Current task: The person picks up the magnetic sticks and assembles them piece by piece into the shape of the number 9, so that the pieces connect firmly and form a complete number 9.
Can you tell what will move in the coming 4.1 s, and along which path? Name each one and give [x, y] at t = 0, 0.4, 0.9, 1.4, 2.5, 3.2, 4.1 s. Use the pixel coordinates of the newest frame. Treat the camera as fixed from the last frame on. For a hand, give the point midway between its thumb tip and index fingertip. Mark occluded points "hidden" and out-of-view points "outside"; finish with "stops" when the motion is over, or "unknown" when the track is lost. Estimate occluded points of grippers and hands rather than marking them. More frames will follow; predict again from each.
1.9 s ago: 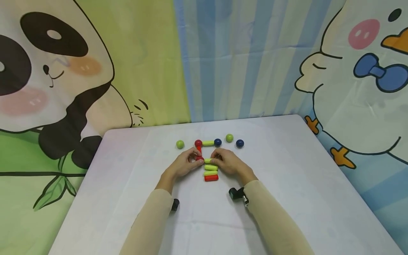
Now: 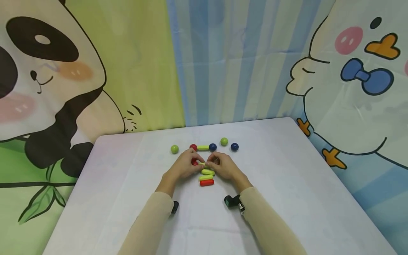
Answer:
yellow-green magnetic stick: [208, 172] [207, 172] [215, 172] [219, 168] [215, 155] stops
left hand: [202, 165] [201, 164] [202, 165] [201, 154] [203, 148] stops
right hand: [205, 163] [207, 170] [213, 174] [216, 169] [213, 154] [211, 154] [210, 155]

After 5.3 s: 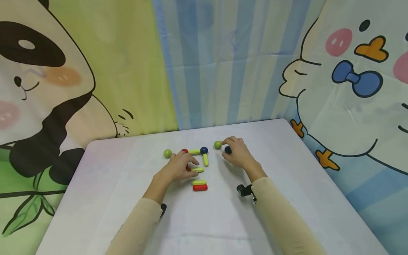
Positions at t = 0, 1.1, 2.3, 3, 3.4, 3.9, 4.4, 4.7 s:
dark blue magnetic ball: [228, 149] [226, 154] [216, 166] [207, 170] stops
right hand: [220, 149] [222, 155] [213, 167] [205, 171] [205, 171] [207, 162] [206, 160] [204, 159]

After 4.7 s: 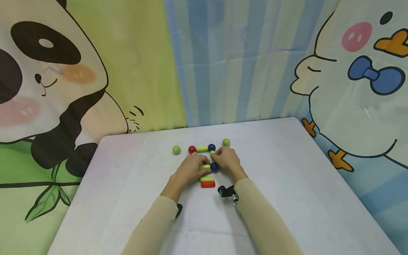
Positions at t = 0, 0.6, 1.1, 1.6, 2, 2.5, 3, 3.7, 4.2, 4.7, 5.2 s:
yellow-green magnetic stick: [207, 179] [207, 179] [207, 179] [207, 179] [207, 179] [207, 179] [206, 178] [206, 178] [210, 173] [219, 172] [219, 173]
left hand: [208, 169] [209, 168] [200, 159] [196, 157] stops
right hand: [212, 157] [213, 155] [213, 155] [214, 154] [217, 156] [209, 161] [206, 174] [202, 180] [206, 176] [216, 173] [217, 173]

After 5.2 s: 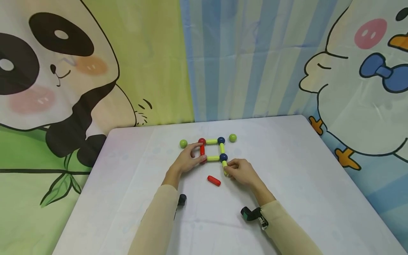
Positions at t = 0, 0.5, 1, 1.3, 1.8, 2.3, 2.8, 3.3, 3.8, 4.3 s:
green magnetic ball: [233, 138] [233, 138] [233, 138] [233, 138] [233, 138] [234, 141] [241, 151] [240, 165] [238, 171] [233, 175]
left hand: [203, 151] [203, 150] [202, 151] [203, 150] [203, 152] [203, 151] [203, 152] [208, 154] [221, 165] [223, 167]
right hand: [224, 168] [223, 168] [229, 158] [234, 149] [234, 141] [231, 143] [237, 151] [236, 166] [234, 172] [230, 177]

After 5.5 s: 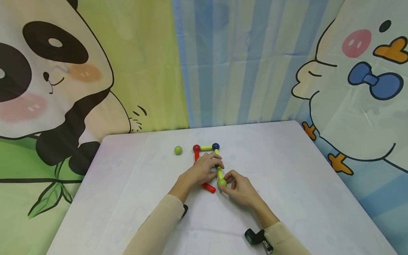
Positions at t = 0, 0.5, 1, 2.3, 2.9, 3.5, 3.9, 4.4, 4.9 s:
green magnetic ball: [178, 150] [178, 150] [178, 150] [178, 150] [178, 150] [178, 150] [179, 152] [179, 160] [191, 180]
left hand: [218, 172] [206, 175] [205, 188] [203, 189] [190, 174] [178, 151] [179, 152] [181, 159] [192, 181]
right hand: [220, 185] [219, 183] [217, 182] [213, 184] [206, 188] [205, 189] [205, 190] [207, 188] [208, 187]

